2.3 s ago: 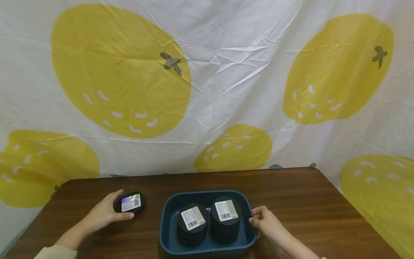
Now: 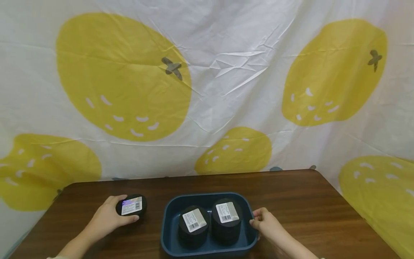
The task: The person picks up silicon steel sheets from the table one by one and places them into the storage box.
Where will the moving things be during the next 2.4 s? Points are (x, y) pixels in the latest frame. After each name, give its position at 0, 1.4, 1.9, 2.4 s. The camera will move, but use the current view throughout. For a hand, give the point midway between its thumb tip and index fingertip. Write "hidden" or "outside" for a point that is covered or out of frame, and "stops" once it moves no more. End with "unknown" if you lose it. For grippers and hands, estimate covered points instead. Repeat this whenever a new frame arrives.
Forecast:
black round silicon steel sheet stack with barcode label: (131, 206) (172, 211) (184, 216) (193, 217)
left hand: (135, 200) (174, 204) (185, 208) (192, 209)

